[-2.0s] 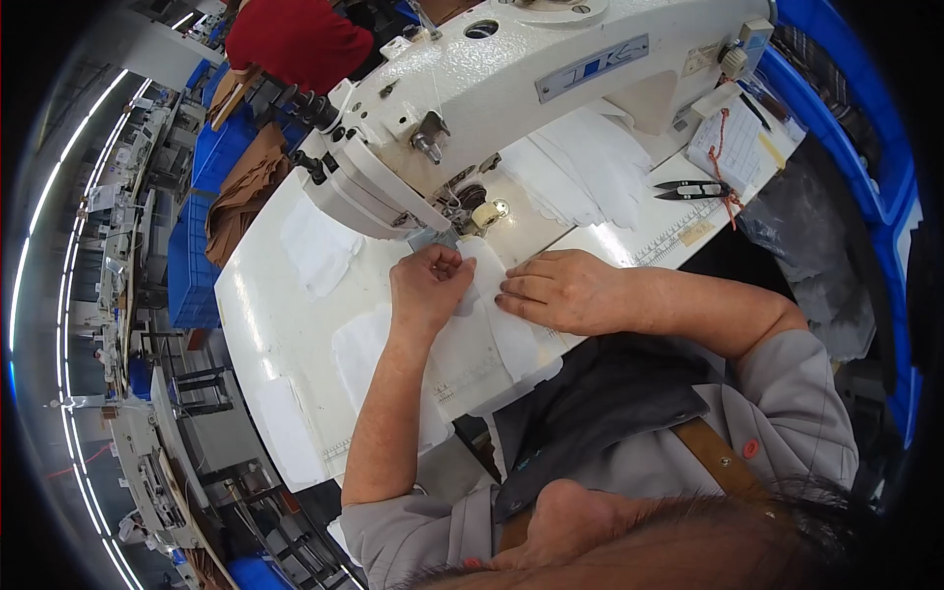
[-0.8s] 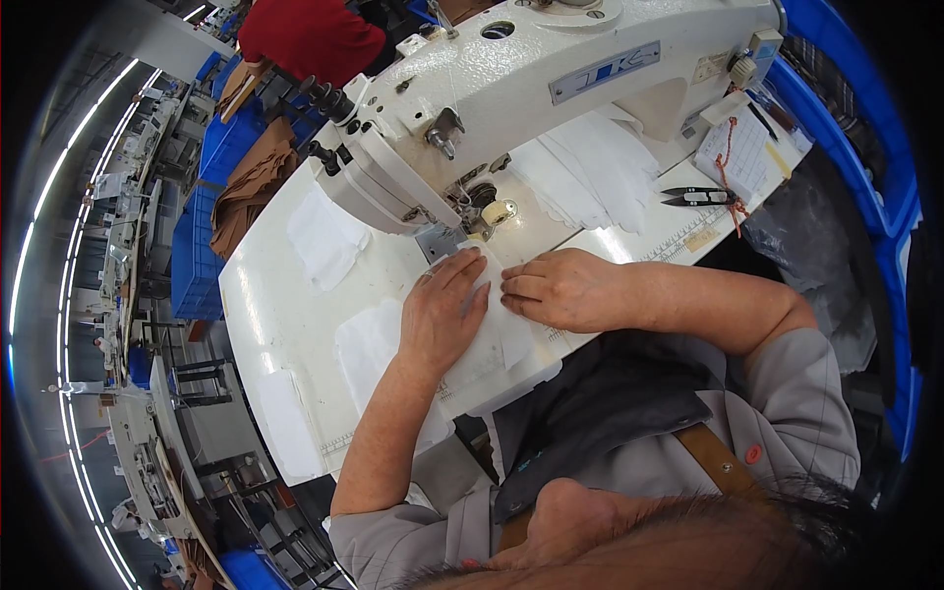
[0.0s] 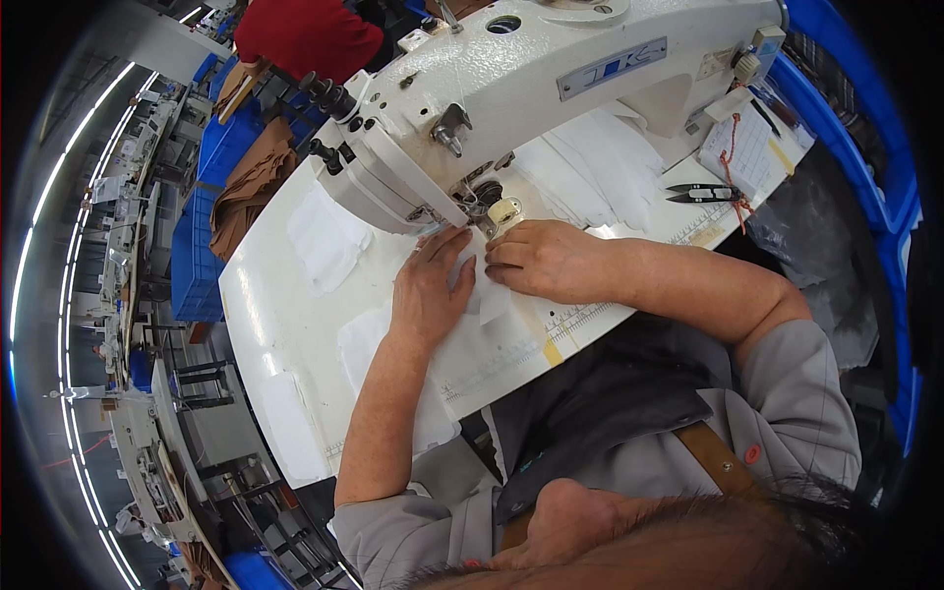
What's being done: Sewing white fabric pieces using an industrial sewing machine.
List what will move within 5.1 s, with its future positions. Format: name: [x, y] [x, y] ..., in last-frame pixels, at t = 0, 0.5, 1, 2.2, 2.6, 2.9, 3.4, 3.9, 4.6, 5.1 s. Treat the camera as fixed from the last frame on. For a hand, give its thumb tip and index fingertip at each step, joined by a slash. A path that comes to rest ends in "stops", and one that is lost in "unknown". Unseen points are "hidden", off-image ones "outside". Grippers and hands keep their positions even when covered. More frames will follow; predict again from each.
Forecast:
white fabric panel with strip: [479, 304] [471, 286] [473, 284] [428, 247] [401, 225] [372, 227] [324, 231] stops
white fabric panel: [366, 354] [366, 354] [366, 354] [366, 354] [366, 354] [366, 354] [366, 354] [379, 395] [389, 402] [348, 384]
left hand: [465, 262]/[465, 235] [506, 330]/[510, 315] [519, 340]/[531, 326] [465, 250]/[469, 242] [389, 211]/[364, 195] [345, 200]/[338, 198] [359, 285]/[345, 279] [410, 367]/[402, 355] [398, 377]/[394, 373] [304, 378]/[305, 374]
right hand: [516, 283]/[497, 272] [539, 323]/[515, 287] [569, 371]/[551, 340] [572, 343]/[559, 323] [569, 341]/[554, 320] [576, 335]/[557, 314] [573, 327]/[556, 307] [470, 391]/[440, 366] [464, 389]/[436, 361] [463, 419]/[429, 389]

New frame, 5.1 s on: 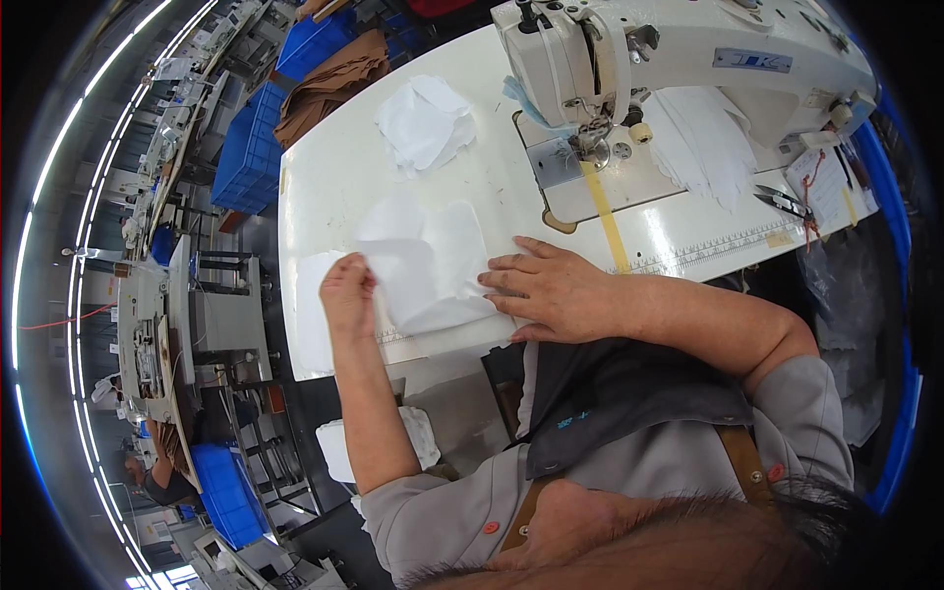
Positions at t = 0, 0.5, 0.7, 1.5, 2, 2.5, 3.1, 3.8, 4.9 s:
white fabric panel: [413, 268] [475, 261] [580, 265] [582, 250] [583, 242] [589, 244] [589, 240] [589, 240] [560, 248]
narrow white fabric strip: hidden hidden hidden [708, 152] [710, 152] [727, 150] [634, 291] [600, 270] [585, 230]
left hand: [357, 259]/[359, 256] [441, 223]/[446, 210] [571, 236]/[567, 232] unknown
right hand: [517, 340]/[493, 299] [543, 376]/[509, 343] [611, 377]/[604, 348] [701, 145]/[712, 142] [702, 149]/[714, 140] [718, 158]/[729, 154] [634, 272]/[615, 263] [626, 267]/[602, 235] [617, 245]/[601, 210]

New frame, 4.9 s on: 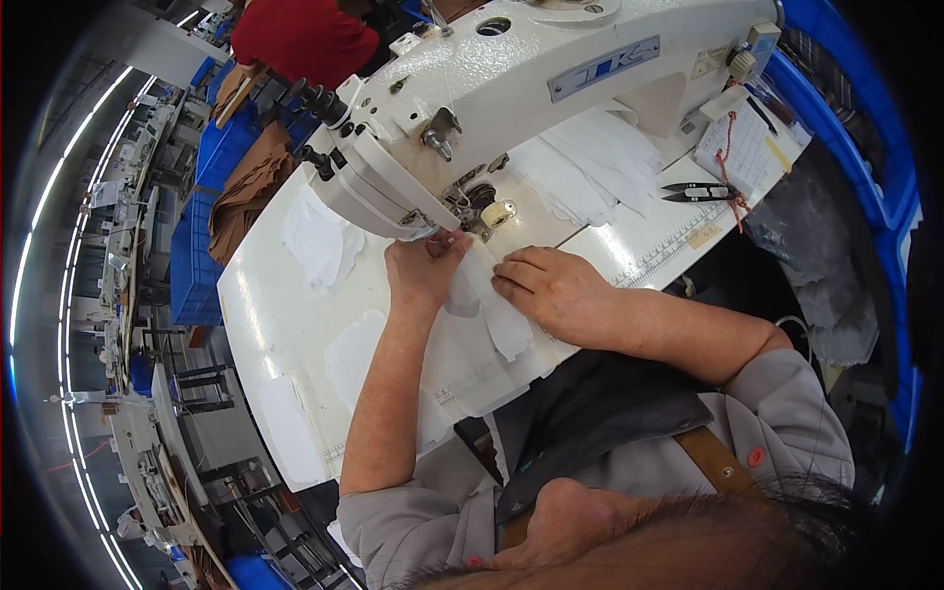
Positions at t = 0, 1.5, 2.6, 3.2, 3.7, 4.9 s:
white fabric panel: [469, 332] [454, 297] [458, 295] [456, 293] [457, 290] [435, 252]
narrow white fabric strip: [494, 299] [482, 275] [483, 276] [483, 276] [484, 277] [467, 254]
left hand: [467, 243]/[456, 237] [508, 342]/[512, 322] [513, 344]/[520, 331] [507, 342]/[516, 333] [510, 344]/[519, 333] [464, 262]/[463, 239]
right hand: [528, 306]/[501, 278] [548, 344]/[528, 305] [562, 368]/[546, 342] [559, 373]/[545, 347] [562, 375]/[549, 345] [571, 326]/[564, 300]

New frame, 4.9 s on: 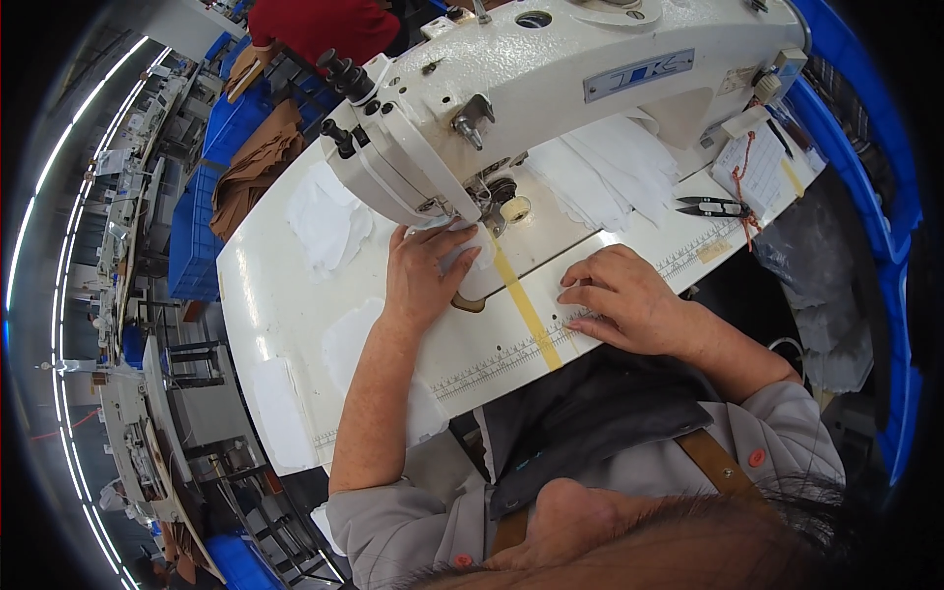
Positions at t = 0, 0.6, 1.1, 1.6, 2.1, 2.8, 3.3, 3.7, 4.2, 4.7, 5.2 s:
white fabric panel: [443, 243] [421, 218] [312, 215] [324, 219] [335, 212] [329, 219] [335, 225] [341, 228] [315, 226] [313, 233] [313, 233]
narrow white fabric strip: [474, 248] [455, 223] [329, 189] [338, 201] [351, 208] [349, 210] [355, 213] [358, 211] [333, 213] stops
white fabric panel: [361, 354] [361, 354] [361, 354] [361, 354] [361, 354] [361, 354] [361, 354] [361, 354] [361, 354] [386, 367] [385, 367]
left hand: [470, 256]/[471, 232] [415, 200]/[405, 180] [294, 192]/[281, 197] [358, 300]/[336, 284] [336, 192]/[327, 192] [359, 236]/[355, 227] [366, 209]/[316, 176] [301, 215]/[292, 212] [329, 223]/[304, 207] [404, 387]/[399, 381] [429, 427]/[417, 416]
right hand: [575, 330]/[571, 303] [575, 325]/[573, 303] [577, 316]/[577, 298] [578, 317]/[574, 300] outside [693, 556]/[703, 542] [680, 578]/[680, 564] [453, 365]/[409, 317] [468, 375]/[428, 335] [489, 409]/[455, 386] [478, 430]/[440, 408]

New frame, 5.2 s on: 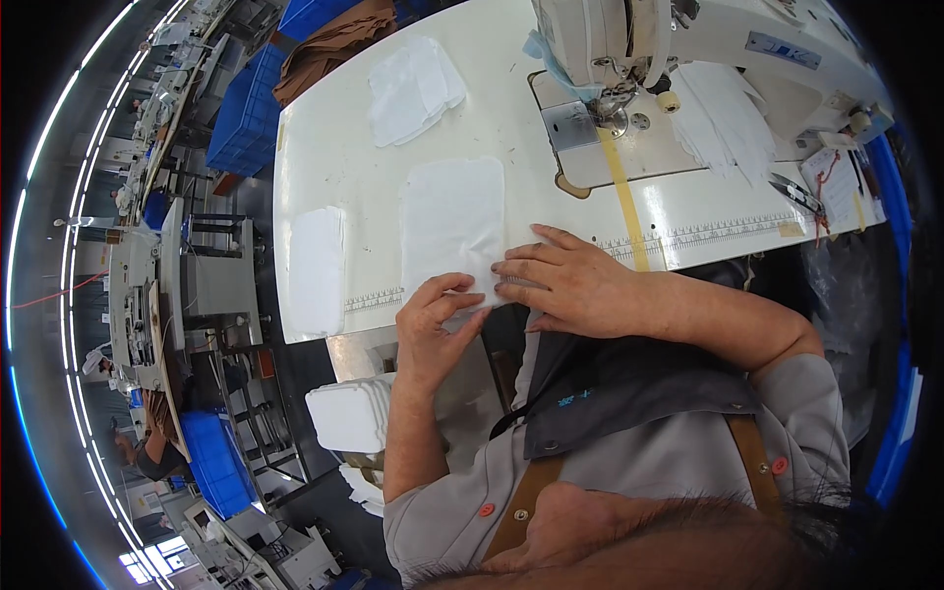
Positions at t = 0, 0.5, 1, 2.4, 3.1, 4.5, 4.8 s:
white fabric panel: [453, 239] [450, 240] [452, 239] [418, 211] [426, 221] [628, 213] [638, 212]
left hand: [482, 314]/[476, 296] [479, 307]/[477, 298] [477, 306]/[474, 294] [382, 222]/[386, 219] [342, 204]/[348, 201] [629, 284]/[612, 187] [634, 280]/[617, 187]
right hand: [536, 328]/[508, 291] [533, 327]/[510, 291] [532, 326]/[513, 292] [516, 308]/[506, 274] [500, 265]/[503, 265] [721, 119]/[730, 114] [731, 119]/[733, 116]

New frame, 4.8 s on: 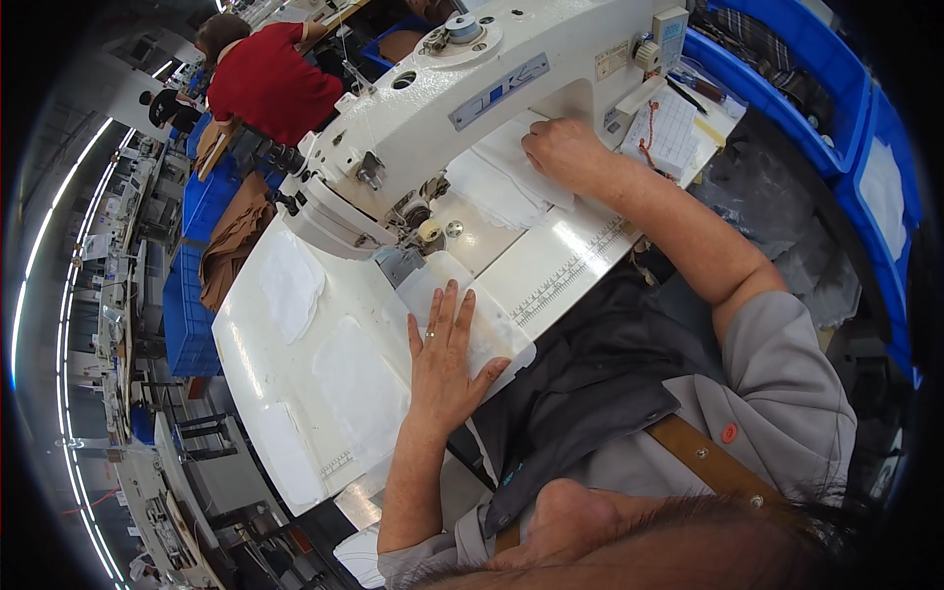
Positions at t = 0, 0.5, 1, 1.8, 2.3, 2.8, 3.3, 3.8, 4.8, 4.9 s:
white fabric panel: [465, 322] [450, 349] [450, 349] [445, 331] [443, 323] [421, 322] [420, 316] [414, 310] [412, 301] [411, 302]
narrow white fabric strip: [534, 165] [475, 311] [467, 330] [473, 319] [471, 310] [452, 308] [453, 306] [440, 295] stops
left hand: [513, 360]/[463, 294] [465, 294]/[448, 271] [428, 276]/[422, 270] [439, 266]/[433, 268] [443, 283]/[435, 264] [430, 295]/[428, 269] [428, 291]/[428, 265] [442, 312]/[435, 274] [468, 341]/[472, 330] [473, 343]/[477, 330]
right hand: [538, 158]/[539, 153] [552, 351]/[546, 339] [491, 321]/[455, 322] [500, 314]/[469, 303] [499, 310]/[472, 300] [467, 303]/[445, 295] [470, 298]/[443, 291] [471, 301]/[443, 283] [524, 369]/[497, 342] [524, 369]/[500, 341]

